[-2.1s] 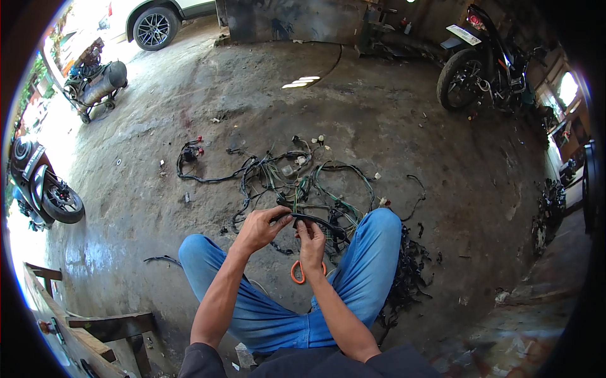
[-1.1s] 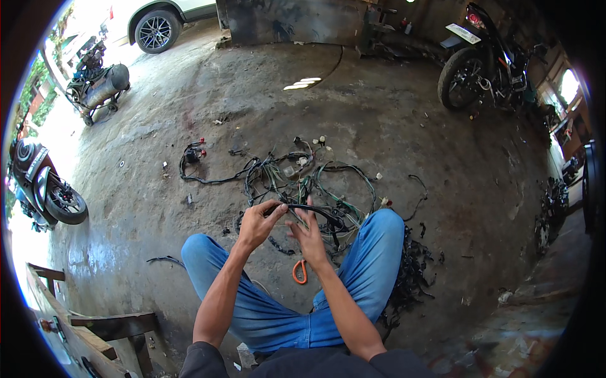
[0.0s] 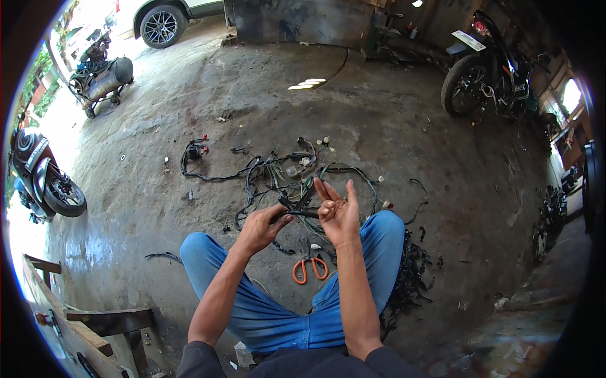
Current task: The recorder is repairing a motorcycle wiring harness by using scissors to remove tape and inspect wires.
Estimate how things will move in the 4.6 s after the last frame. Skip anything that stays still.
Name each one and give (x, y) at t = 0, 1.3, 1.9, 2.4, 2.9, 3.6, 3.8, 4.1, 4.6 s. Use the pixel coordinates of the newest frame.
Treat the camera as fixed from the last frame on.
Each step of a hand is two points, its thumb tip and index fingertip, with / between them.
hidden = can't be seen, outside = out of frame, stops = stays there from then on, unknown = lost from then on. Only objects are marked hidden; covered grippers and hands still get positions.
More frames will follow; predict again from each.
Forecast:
left hand: (292, 218)/(286, 213) (267, 189)/(273, 202) (283, 205)/(281, 199) (287, 212)/(286, 197) (286, 204)/(287, 203) (301, 219)/(293, 207) (290, 207)/(285, 194) (287, 193)/(288, 188) (290, 203)/(284, 198)
right hand: (351, 183)/(321, 182) (293, 217)/(298, 207) (289, 219)/(291, 214) (342, 177)/(344, 170) (289, 217)/(290, 208) (312, 176)/(313, 176) (332, 168)/(333, 162) (309, 209)/(307, 198) (301, 208)/(303, 213)

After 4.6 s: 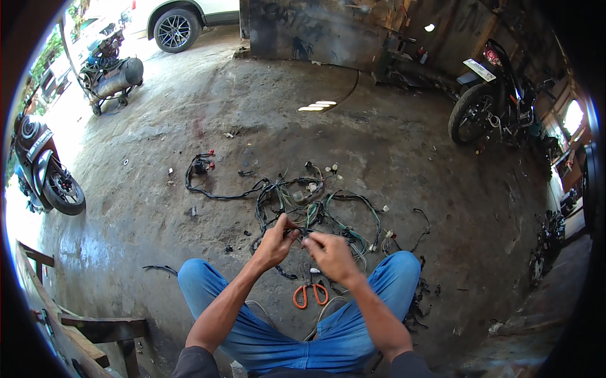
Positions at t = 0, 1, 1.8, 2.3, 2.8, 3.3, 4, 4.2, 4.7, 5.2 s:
strip of black electrical tape: hidden hidden hidden (328, 222) (333, 220) (344, 219) (356, 220) (332, 223) (340, 214) (343, 210)
left hand: (298, 231)/(292, 225) (296, 221)/(293, 223) (288, 221)/(285, 221) (300, 233)/(296, 228) (301, 236)/(294, 232) (302, 232)/(298, 225) (296, 221)/(290, 216) (307, 232)/(304, 214) (319, 239)/(315, 237) (321, 241)/(312, 231)
right hand: (310, 239)/(311, 243) (302, 232)/(309, 208) (308, 243)/(305, 237) (350, 216)/(344, 218) (362, 213)/(363, 213) (376, 217)/(376, 220) (391, 221)/(384, 224) (351, 222)/(344, 229) (360, 187)/(356, 197) (366, 183)/(365, 191)

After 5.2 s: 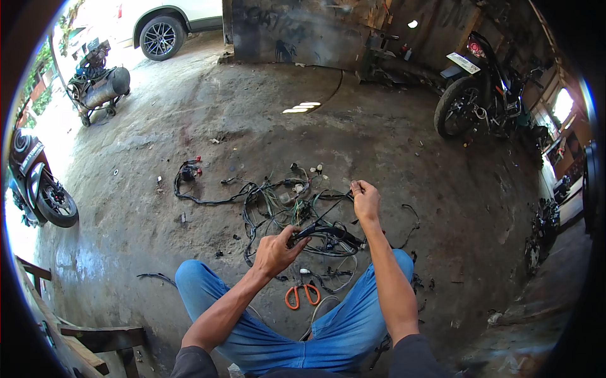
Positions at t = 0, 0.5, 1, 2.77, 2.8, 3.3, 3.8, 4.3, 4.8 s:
strip of black electrical tape: (330, 209) (333, 210) hidden hidden hidden (240, 222) (223, 219) (233, 229) (233, 229)
black wire sleeve: hidden hidden hidden (328, 218) (329, 218) (320, 214) (315, 207) (313, 210) (309, 213)
left hand: (308, 241)/(299, 231) (305, 242)/(298, 227) (298, 237)/(304, 239) (176, 191)/(184, 188) (176, 190)/(184, 186) (242, 209)/(236, 220) (220, 198)/(217, 201) (230, 221)/(215, 222) (291, 218)/(291, 221)
right hand: (352, 182)/(352, 189) (351, 179)/(352, 186) (320, 237)/(325, 236) (343, 224)/(344, 216) (344, 224)/(345, 215) (332, 223)/(328, 212) (329, 213)/(326, 206) (326, 216)/(324, 209) (319, 219)/(322, 214)

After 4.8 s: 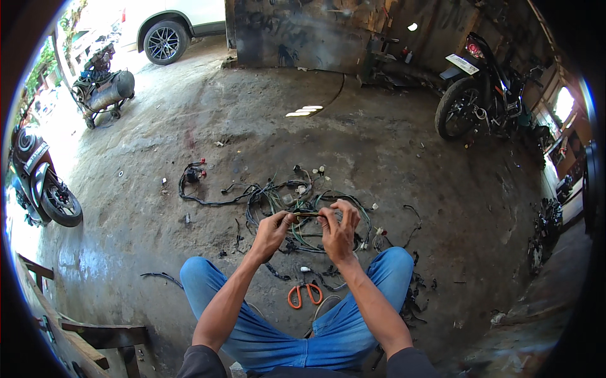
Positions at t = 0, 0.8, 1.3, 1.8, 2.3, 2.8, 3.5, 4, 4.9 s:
motorcycle wiring harness: (297, 212) (282, 211) (285, 212) (291, 209) (285, 211) (286, 211) (289, 211) (286, 212) (290, 208)
black wire sleeve: (311, 212) (434, 230) hidden hidden hidden hidden hidden hidden hidden
left hand: (293, 216)/(293, 220) (222, 197)/(232, 204) (233, 195)/(245, 194) (255, 204)/(278, 199) (269, 205)/(280, 200) (267, 206)/(272, 202) (275, 210)/(280, 208) (272, 210)/(279, 209) (288, 222)/(294, 216)
right hand: (320, 217)/(322, 213) (457, 231)/(458, 221) (429, 297)/(432, 295) (285, 240)/(296, 220) (305, 232)/(308, 229) (274, 281)/(275, 277) (322, 275)/(318, 259) (345, 234)/(340, 214) (292, 236)/(292, 230)

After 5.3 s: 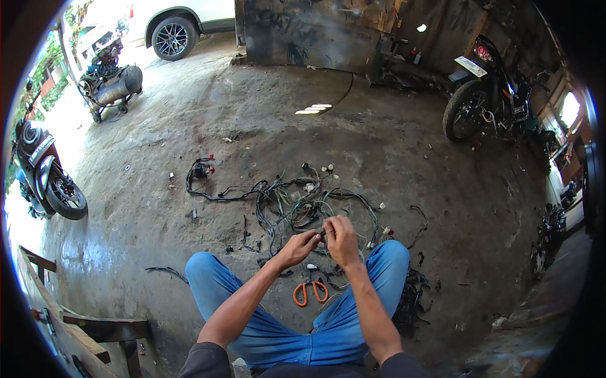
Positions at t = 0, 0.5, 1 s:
left hand: (319, 236)/(319, 238) (312, 240)/(311, 223) (303, 228)/(305, 225)
right hand: (325, 223)/(329, 223) (337, 188)/(345, 179) (304, 245)/(313, 224)

